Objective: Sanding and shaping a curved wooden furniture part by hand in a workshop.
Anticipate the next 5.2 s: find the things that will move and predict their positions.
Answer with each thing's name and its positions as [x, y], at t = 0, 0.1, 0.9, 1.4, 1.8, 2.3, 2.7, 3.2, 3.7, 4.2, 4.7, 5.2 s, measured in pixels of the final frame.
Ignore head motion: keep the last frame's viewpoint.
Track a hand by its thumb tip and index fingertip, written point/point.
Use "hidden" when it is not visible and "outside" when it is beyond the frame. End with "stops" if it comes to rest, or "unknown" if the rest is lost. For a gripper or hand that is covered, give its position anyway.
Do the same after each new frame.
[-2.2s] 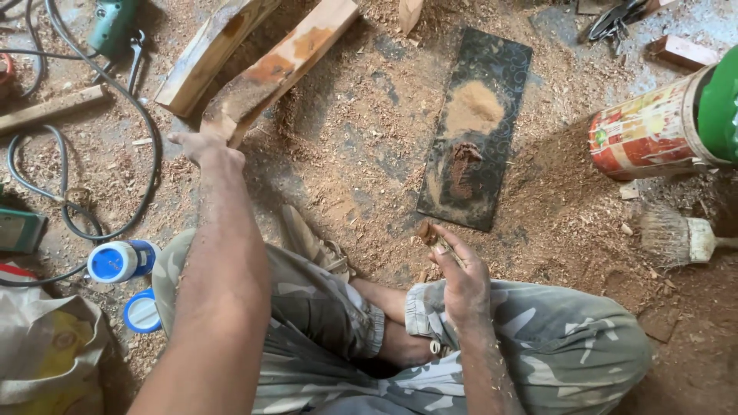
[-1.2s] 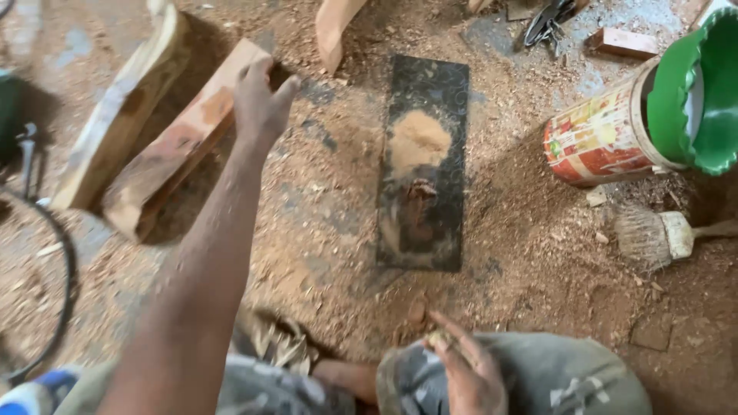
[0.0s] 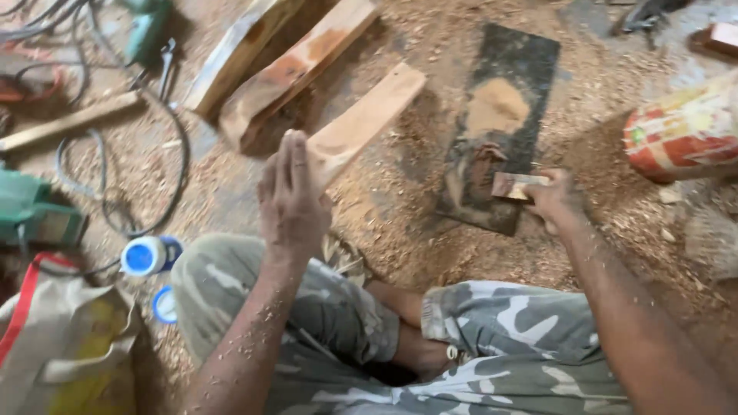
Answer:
pale curved wooden leg with knot holes: [360, 124] [354, 132] [480, 126] [311, 163] [286, 216] [304, 206] [296, 213] [300, 182] [304, 176] [273, 183] [256, 186] [287, 191]
small flat putty scraper: [519, 186] [505, 198] stops
left hand: [316, 185]/[292, 136] [309, 190]/[291, 145] [365, 268]/[337, 211] [263, 192]/[298, 175] [286, 198]/[294, 176] [270, 188]/[326, 188] [238, 202]/[293, 183] [293, 210]/[287, 181] [329, 217]/[297, 188] [305, 233]/[291, 187] [290, 246]/[300, 183] [272, 224]/[292, 175]
right hand: [519, 188]/[530, 173] [519, 189]/[541, 159] [451, 183]/[423, 137] [321, 201]/[332, 155] [500, 194]/[491, 198] [583, 179]/[584, 177] [585, 172]/[586, 173] [589, 183]/[592, 176] [395, 233]/[397, 226] [367, 236]/[371, 226] [361, 239]/[377, 234] [347, 311]/[379, 258]

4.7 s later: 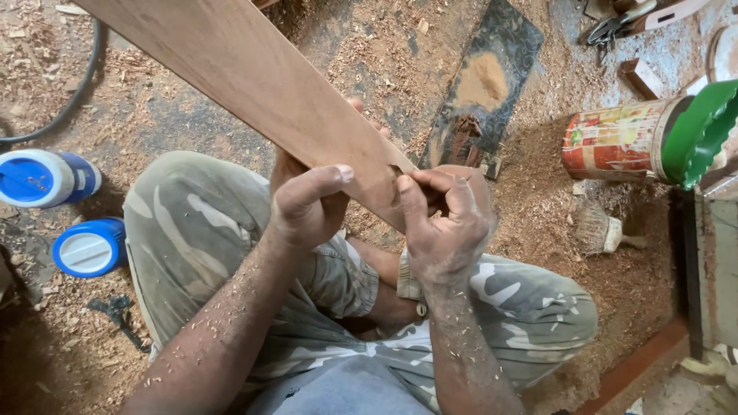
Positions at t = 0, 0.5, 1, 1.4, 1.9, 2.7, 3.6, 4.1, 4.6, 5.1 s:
pale curved wooden leg with knot holes: [254, 81] [304, 101] [348, 155] [362, 157] [269, 132] [259, 155] [257, 119] [247, 110] [271, 104] [269, 116]
small flat putty scraper: [487, 165] [487, 165] [487, 165] [487, 165] [487, 165] [487, 165] [491, 162] [487, 173] [486, 143] [459, 139]
left hand: [337, 176]/[338, 95] [318, 143]/[327, 80] [328, 226]/[382, 163] [328, 239]/[392, 174] [271, 226]/[318, 138] [261, 229]/[306, 138] [278, 216]/[316, 159] [267, 220]/[313, 158] [294, 202]/[329, 142] [272, 211]/[325, 132]
right hand: [401, 181]/[416, 179] [398, 261]/[408, 205] [333, 329]/[396, 275] [328, 335]/[400, 291] [414, 269]/[407, 263] [488, 185]/[489, 185] [480, 178]/[501, 169] [491, 181]/[499, 176] [493, 151]/[487, 144] [467, 150]/[456, 137]

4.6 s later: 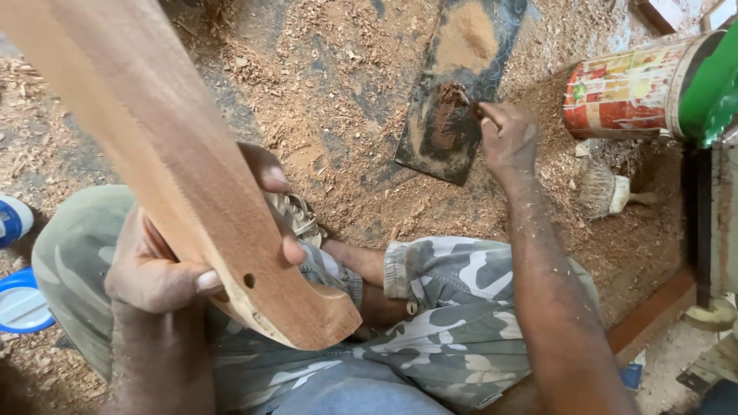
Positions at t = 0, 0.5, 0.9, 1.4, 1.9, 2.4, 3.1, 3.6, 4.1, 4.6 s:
pale curved wooden leg with knot holes: [156, 144] [157, 162] [146, 146] [207, 168] outside outside outside outside outside outside
small flat putty scraper: [481, 113] [448, 112] [448, 126] [504, 207] outside outside outside outside outside outside
left hand: [213, 277]/[260, 173] [186, 290]/[248, 165] [230, 276]/[249, 136] [290, 310]/[297, 168] outside/[265, 324] outside/[222, 367] outside/[210, 346] [53, 411]/[213, 343] [159, 413]/[228, 323] [180, 401]/[212, 295]
right hand: [490, 119]/[483, 111] [460, 120]/[446, 106] [460, 127]/[443, 118] [509, 190]/[505, 163] [377, 396]/[367, 365] outside/[295, 407] [319, 400]/[283, 402] [321, 385]/[287, 391] [309, 386]/[285, 377] [299, 370]/[268, 370]

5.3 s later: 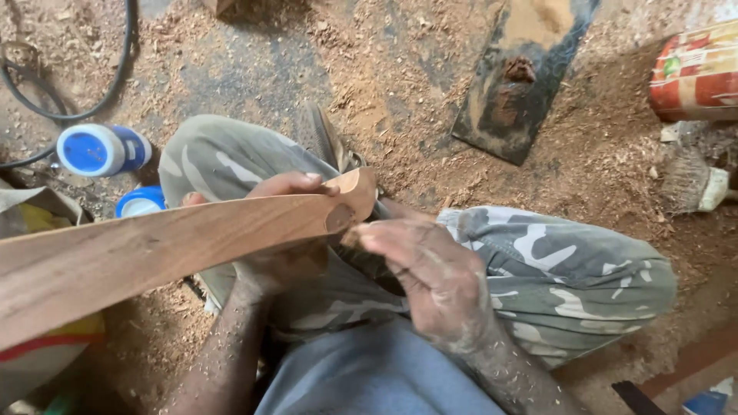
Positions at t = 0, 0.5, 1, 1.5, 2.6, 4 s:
pale curved wooden leg with knot holes: [161, 251] [160, 257] [160, 269] [164, 259] [199, 325] [188, 100]
small flat putty scraper: [354, 235] [389, 215] [358, 224] [350, 221] [373, 255] [473, 190]
left hand: [315, 228]/[304, 176] [327, 227]/[306, 177] [310, 244]/[329, 191] [277, 238]/[318, 188] [246, 228]/[324, 218] [347, 181]/[297, 144]
right hand: [382, 255]/[364, 238] [410, 234]/[387, 221] [388, 246]/[366, 233] [377, 258]/[357, 246] [420, 278]/[385, 256] [495, 215]/[483, 189]

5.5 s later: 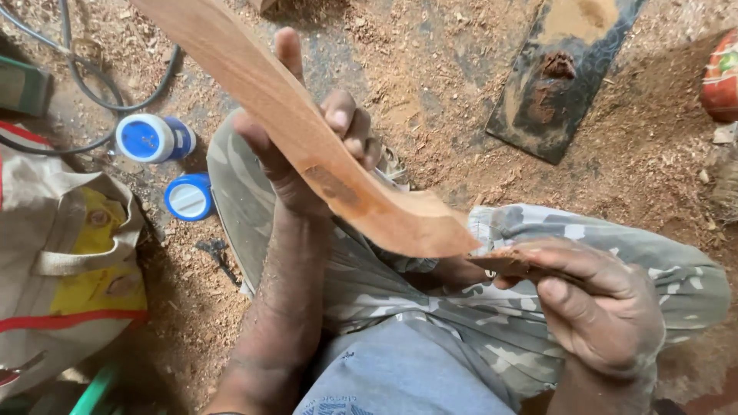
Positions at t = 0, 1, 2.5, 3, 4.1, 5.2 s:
pale curved wooden leg with knot holes: [265, 98] [356, 102] [380, 125] [400, 126] [417, 131] [424, 138]
small flat putty scraper: [503, 263] [420, 229] [518, 236] [509, 228] [440, 214] [448, 238]
left hand: [240, 135]/[296, 53] [351, 140]/[368, 104] [388, 130]/[369, 108] [406, 141]/[393, 121] [422, 152]/[410, 133] [427, 164]/[415, 146]
right hand: [551, 290]/[539, 264] [454, 259]/[427, 237] [539, 235]/[529, 200] [512, 228]/[511, 198] [472, 254]/[438, 225] [478, 286]/[443, 260]

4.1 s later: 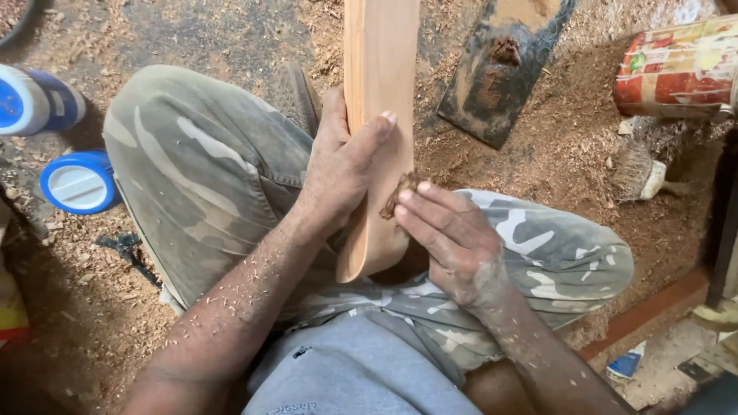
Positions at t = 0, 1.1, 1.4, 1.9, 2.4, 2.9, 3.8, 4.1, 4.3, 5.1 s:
pale curved wooden leg with knot holes: [381, 92] [388, 101] [398, 101] [358, 61] [255, 106] [325, 158] [353, 204] [332, 226] [333, 226] [357, 211]
small flat putty scraper: [404, 194] [411, 220] [420, 191] [522, 173] [464, 153] [439, 94] [443, 119] [424, 139] [439, 139] [392, 127]
left hand: [387, 119]/[371, 94] [392, 134]/[375, 110] [397, 136]/[382, 110] [392, 118]/[360, 67] [357, 101]/[289, 32] [317, 219]/[234, 185] [357, 308]/[287, 269] [286, 294]/[292, 267] [276, 295]/[293, 293] [342, 315]/[313, 239]
right hand: [435, 237]/[403, 207] [439, 270]/[406, 245] [446, 246]/[419, 220] [530, 203]/[527, 179] [486, 159]/[473, 133] [444, 108]/[446, 80] [466, 144]/[457, 132] [439, 138]/[429, 126] [444, 141]/[443, 125] [408, 147]/[389, 135]

